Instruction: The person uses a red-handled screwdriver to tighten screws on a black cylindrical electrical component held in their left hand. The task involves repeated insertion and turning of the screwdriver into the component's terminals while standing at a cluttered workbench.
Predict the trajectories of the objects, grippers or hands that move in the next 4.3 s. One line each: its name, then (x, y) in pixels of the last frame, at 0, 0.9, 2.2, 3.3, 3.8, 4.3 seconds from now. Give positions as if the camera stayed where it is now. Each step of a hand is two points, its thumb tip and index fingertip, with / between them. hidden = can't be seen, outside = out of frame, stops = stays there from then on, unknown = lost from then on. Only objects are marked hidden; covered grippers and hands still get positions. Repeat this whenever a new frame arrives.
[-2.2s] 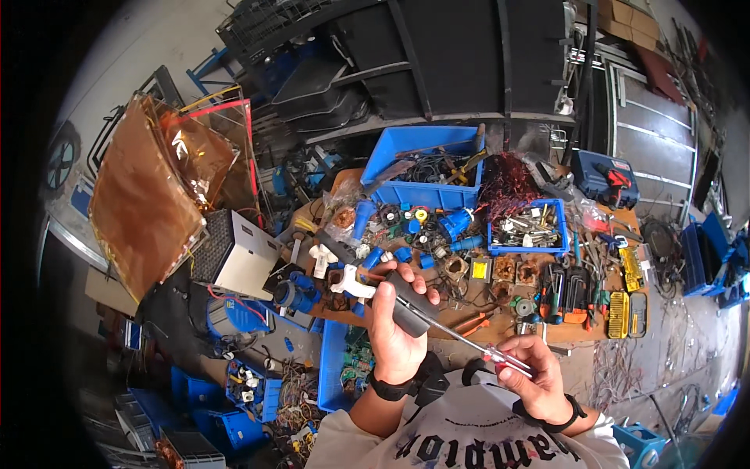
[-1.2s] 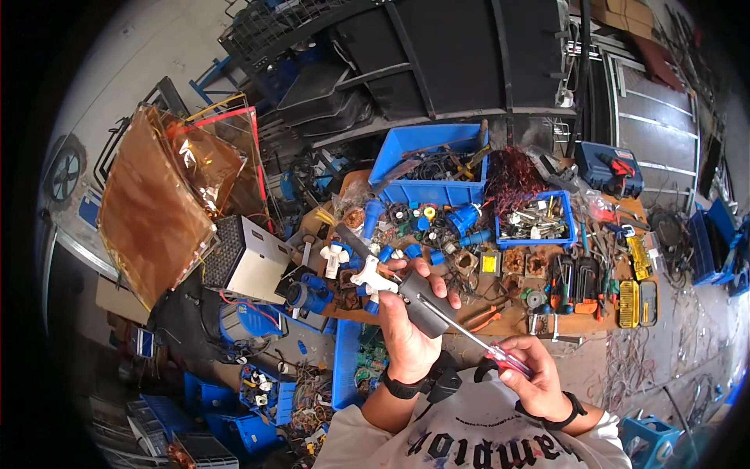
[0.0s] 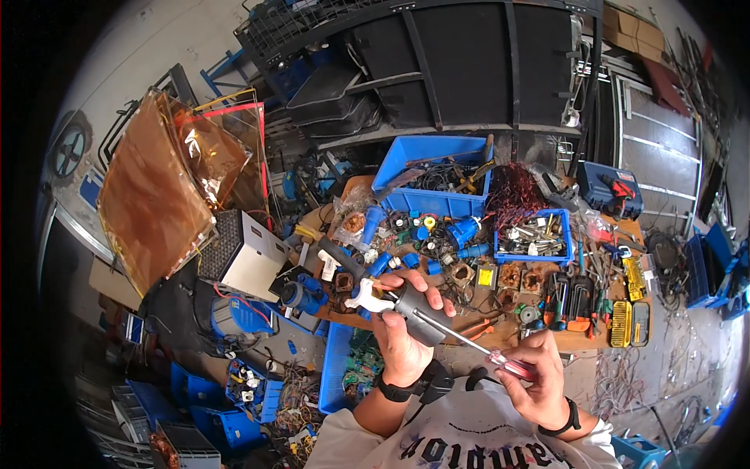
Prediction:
black cylindrical electrical component with cable: (420, 314) (415, 307) (405, 308) (401, 317) stops
red-handled screwdriver: (483, 351) (505, 344) (500, 336) (501, 345) stops
left hand: (382, 322)/(400, 281) (401, 309)/(394, 262) (366, 299)/(413, 272) (359, 294)/(417, 286) (361, 289)/(423, 277) (365, 287)/(412, 285)
right hand: (499, 373)/(511, 354) (515, 364)/(531, 346) (515, 362)/(522, 341) (516, 369)/(522, 348) stops

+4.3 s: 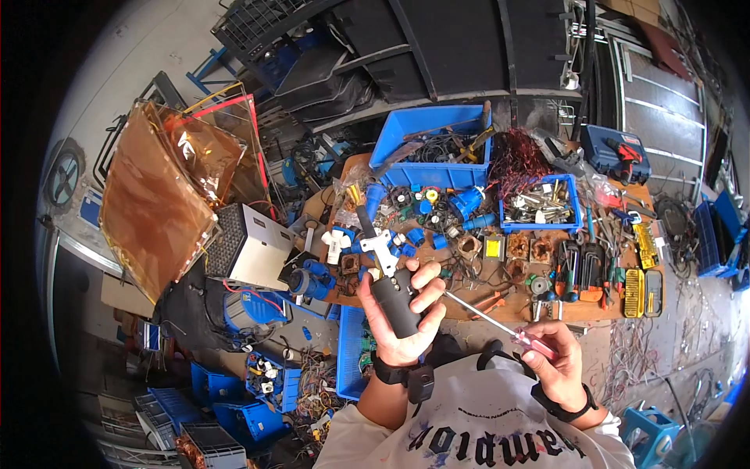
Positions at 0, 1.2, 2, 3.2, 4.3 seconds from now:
black cylindrical electrical component with cable: (397, 303) (409, 310) (411, 307) (379, 284) (352, 247)
red-handled screwdriver: (507, 331) (483, 341) (478, 337) (508, 309) (433, 269)
left hand: (358, 272)/(408, 266) (341, 296)/(410, 273) (353, 293)/(408, 265) (339, 261)/(376, 247) (344, 219)/(373, 227)
right hand: (523, 357)/(530, 334) (502, 367)/(507, 342) (498, 361)/(496, 336) (518, 335)/(535, 319) (436, 280)/(468, 275)

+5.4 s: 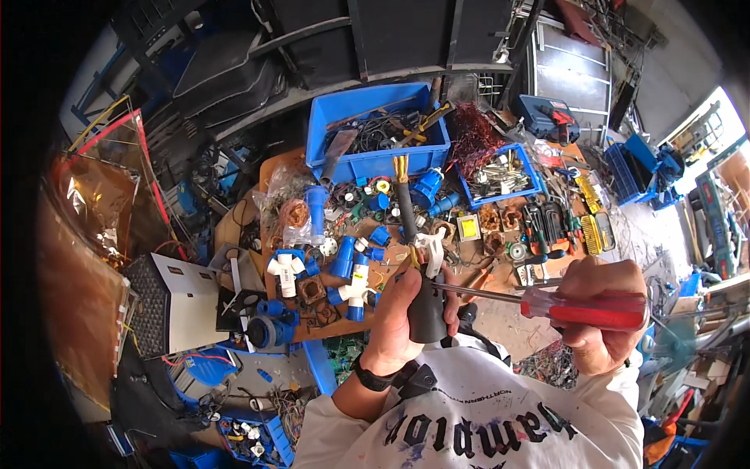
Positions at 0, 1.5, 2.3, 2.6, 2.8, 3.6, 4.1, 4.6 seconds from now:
black cylindrical electrical component with cable: (427, 310) (409, 331) (415, 330) (420, 327) (424, 321) (537, 299) (588, 283) (602, 285)
red-handled screwdriver: (530, 303) (495, 342) (508, 343) (516, 332) (519, 316) (592, 285) (606, 288) (621, 289)
left hand: (404, 269)/(443, 266) (382, 294)/(425, 286) (391, 293)/(430, 291) (400, 290)/(436, 291) (403, 285)/(437, 286) (535, 288)/(518, 260) (604, 282)/(558, 254) (618, 282)/(574, 254)
right hand: (555, 352)/(576, 282) (540, 399)/(610, 340) (549, 386)/(594, 340) (541, 383)/(579, 329) (559, 346)/(590, 317) (613, 292)/(619, 278) (621, 300)/(618, 281) (634, 303)/(630, 284)

